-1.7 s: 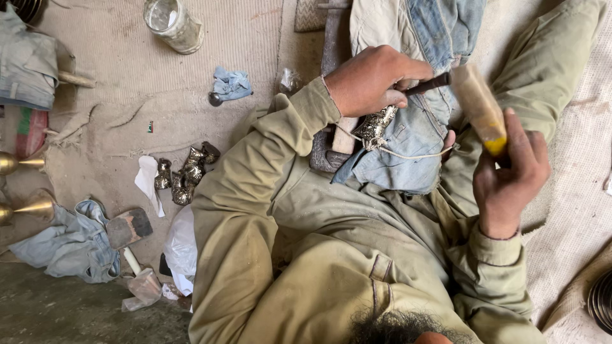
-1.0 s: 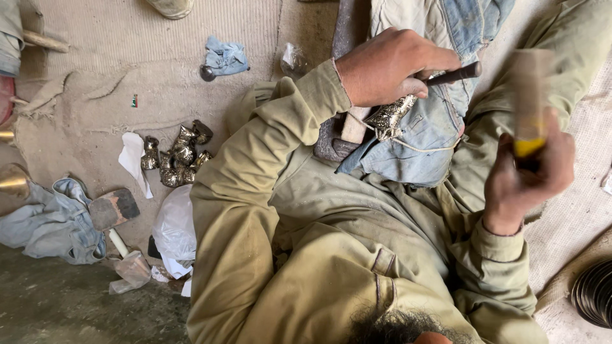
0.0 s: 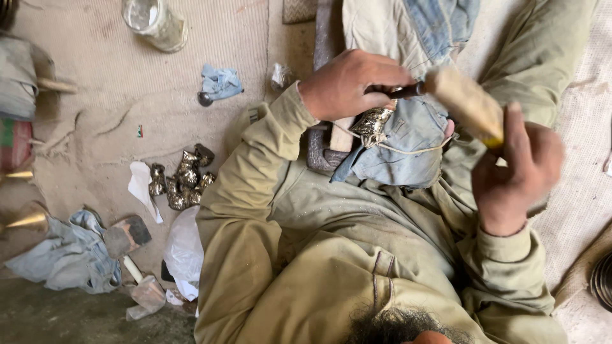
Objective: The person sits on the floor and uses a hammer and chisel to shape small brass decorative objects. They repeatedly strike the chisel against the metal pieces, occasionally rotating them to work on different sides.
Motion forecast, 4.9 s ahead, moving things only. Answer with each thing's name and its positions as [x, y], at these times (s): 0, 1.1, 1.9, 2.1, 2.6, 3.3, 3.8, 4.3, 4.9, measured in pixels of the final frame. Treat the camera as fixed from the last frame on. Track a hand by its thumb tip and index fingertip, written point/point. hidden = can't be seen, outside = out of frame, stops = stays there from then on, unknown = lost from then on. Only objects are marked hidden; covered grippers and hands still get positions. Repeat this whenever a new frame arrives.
wooden mallet bar with yellow grip: [468, 108] [489, 119] stops
dark steel chisel: [402, 92] [333, 93] [339, 95] [331, 106] [308, 135] [331, 180] [326, 179] [238, 85] [187, 89]
brass cat figurine: [374, 123] [376, 115] [385, 116] [382, 126] [366, 145] [384, 163] [378, 158] [268, 67] [199, 68]
knotted white cord: [373, 141] [373, 141] [373, 141] [373, 141] [373, 141] [373, 141] [373, 141] [398, 148] [393, 145]
left hand: [392, 105]/[410, 82] [367, 122]/[341, 88] [373, 111]/[352, 89] [349, 129]/[338, 102] [351, 159]/[329, 135] [376, 174]/[343, 172] [362, 167]/[334, 167] [279, 86]/[239, 74] [216, 78]/[180, 81]
right hand: [506, 148]/[514, 116] [433, 158]/[463, 136] [380, 167]/[430, 115] [388, 174]/[447, 123] [401, 162]/[432, 124] [419, 160]/[439, 123] [416, 155]/[435, 126] [397, 124]/[413, 99] [403, 133]/[413, 116]

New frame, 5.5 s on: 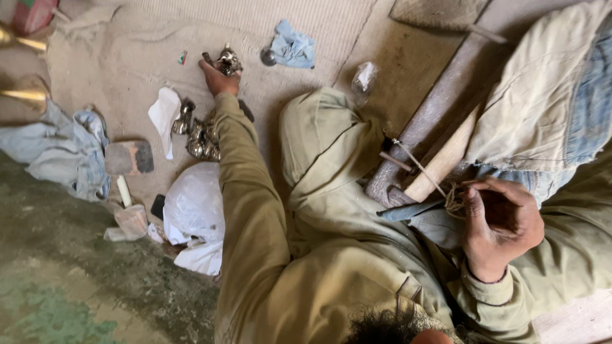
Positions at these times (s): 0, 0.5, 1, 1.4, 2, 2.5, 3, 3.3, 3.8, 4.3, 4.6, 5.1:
wooden mallet bar with yellow grip: [593, 234] [593, 234] [593, 234] [593, 234] [593, 234] [593, 234] [593, 234] [593, 234] [593, 234] [593, 234] [571, 202] [608, 210]
dark steel chisel: [209, 60] [182, 112] [231, 134] [287, 159] [424, 219] [453, 204] [437, 207] [429, 203] [403, 211] [431, 203] [427, 211] [419, 209]
brass cat figurine: [225, 123] [225, 123] [225, 123] [224, 112] [486, 221] [526, 210] [522, 197] [538, 203] [460, 212] [471, 206] [474, 214] [455, 222]
knotted white cord: [453, 198] [452, 204] [458, 199] [458, 199] [458, 199] [458, 199] [466, 203] [449, 191] [432, 209] [447, 193] [448, 220] [448, 220]
left hand: [242, 68]/[203, 54] [190, 98]/[176, 100] [240, 126]/[230, 117] [227, 119]/[214, 108] [435, 204]/[448, 179] [443, 201]/[475, 183] [442, 201]/[463, 184] [416, 196]/[437, 191] [410, 209]/[424, 206] [440, 207]/[452, 179] [448, 219]/[465, 200] [432, 226]/[452, 208]
right hand: [474, 193]/[490, 186] [461, 212]/[467, 202] outside [467, 271]/[491, 269] [427, 233]/[482, 200] [520, 229]/[519, 193] [512, 204]/[541, 186] [560, 211]/[589, 193] [477, 202]/[469, 177] [592, 185]/[604, 176] [523, 188]/[540, 176] [559, 189]/[572, 171]

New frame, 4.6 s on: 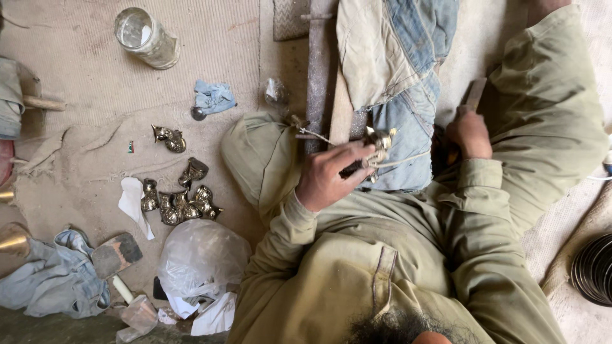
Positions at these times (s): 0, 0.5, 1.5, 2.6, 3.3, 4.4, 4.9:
wooden mallet bar with yellow grip: [469, 110] [460, 100] [569, 241] [493, 62] [488, 67] [464, 56] [454, 49]
dark steel chisel: [352, 169] [348, 171] [348, 149] [409, 134] [407, 144] stops
brass cat figurine: [377, 151] [374, 166] [365, 173] [361, 177] stops
left hand: [371, 167]/[371, 145] [365, 179]/[369, 157] [352, 158]/[353, 143] [404, 151]/[419, 124] [400, 159]/[412, 135] [400, 159]/[407, 139] [399, 158]/[407, 135]
right hand: [451, 121]/[458, 105] [463, 106]/[464, 88] [537, 213]/[563, 210] [479, 164]/[489, 133] [491, 169]/[492, 127] [496, 163]/[485, 118] [499, 152]/[484, 115]

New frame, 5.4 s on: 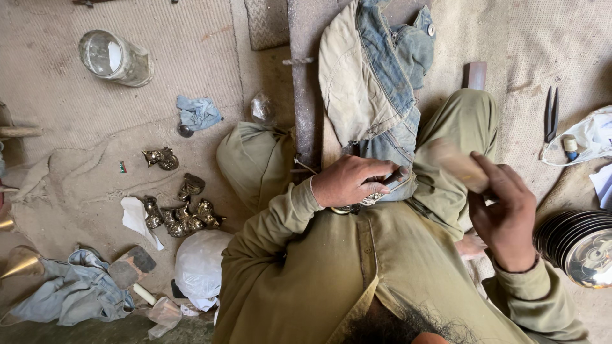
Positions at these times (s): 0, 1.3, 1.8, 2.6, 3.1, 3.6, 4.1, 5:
wooden mallet bar with yellow grip: [460, 167] [466, 178] [491, 185] [394, 167] [411, 163] [441, 158] [397, 165] [451, 158]
dark steel chisel: [392, 178] [386, 186] [384, 187] [349, 191] [359, 170] [370, 150] [379, 156] [396, 169]
brass cat figurine: [353, 204] [353, 204] [353, 204] [361, 202] [361, 205] [360, 202] [369, 199] [351, 204]
left hand: [386, 191]/[399, 168] [384, 200]/[394, 180] [381, 202]/[395, 184] [349, 177]/[353, 171] [356, 186]/[362, 177] [374, 166]/[373, 149] [366, 182]/[375, 174] [402, 185]/[400, 169]
right hand: [472, 190]/[475, 152] [465, 191]/[477, 160] [480, 191]/[500, 166] [380, 202]/[390, 182] [393, 191]/[398, 171] [425, 187]/[429, 168] [372, 198]/[384, 173] [446, 186]/[454, 156]

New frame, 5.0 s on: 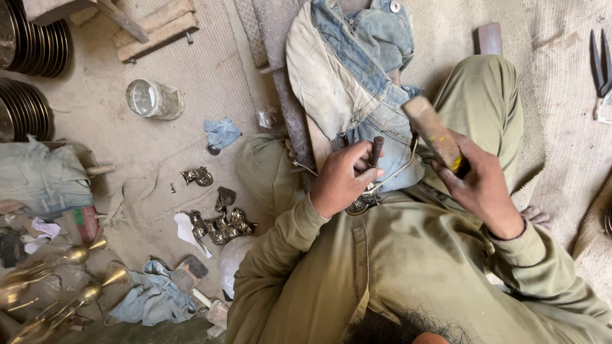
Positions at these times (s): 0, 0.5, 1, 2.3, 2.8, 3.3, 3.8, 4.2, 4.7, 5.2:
wooden mallet bar with yellow grip: [436, 137] [449, 123] [442, 125] [406, 97] [400, 102] [396, 99] [395, 118] [394, 117] [397, 95] [393, 117]
dark steel chisel: [375, 156] [383, 152] [379, 148] [356, 143] [354, 143] [352, 144] stops
left hand: [383, 172]/[378, 156] [387, 167]/[385, 134] [383, 164]/[381, 132] [362, 159]/[364, 139] [362, 158]/[363, 139] [359, 159]/[361, 140] [359, 158]/[359, 142] [358, 158]/[359, 142] [359, 159]/[357, 144] [357, 160]/[356, 146]
right hand: [436, 167]/[438, 134] [453, 158]/[459, 120] [467, 162]/[450, 123] [435, 131]/[421, 92] [434, 128]/[415, 93] [434, 125]/[415, 101] [438, 120]/[418, 104] [439, 118]/[420, 103] [436, 122]/[413, 104] [434, 118]/[417, 103]

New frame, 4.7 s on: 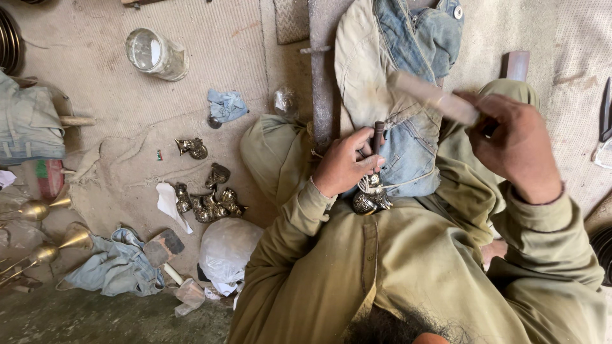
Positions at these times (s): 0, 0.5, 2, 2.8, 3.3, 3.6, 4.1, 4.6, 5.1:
wooden mallet bar with yellow grip: [438, 99] [428, 121] [422, 135] [406, 169] [437, 153] [460, 137] [444, 121] [430, 116] [436, 131]
dark steel chisel: [377, 143] [376, 145] [364, 150] [371, 178] [378, 164] [388, 155] [399, 172] [382, 157] [388, 157]
brass cat figurine: [370, 195] [370, 195] [370, 195] [371, 210] [377, 200] stops
left hand: [383, 159]/[383, 142] [381, 160]/[382, 145] [373, 160]/[372, 147] [374, 186]/[376, 179] [384, 179]/[384, 167] [396, 174]/[393, 151] [408, 194]/[408, 175] [392, 173]/[386, 151] [397, 172]/[392, 158]
right hand: [472, 134]/[454, 112] [471, 129]/[458, 111] [465, 153]/[447, 118] [380, 202]/[392, 178] [416, 184]/[429, 165] [458, 169]/[466, 141] [460, 153]/[459, 115] [461, 148]/[447, 108] [476, 136]/[453, 117]

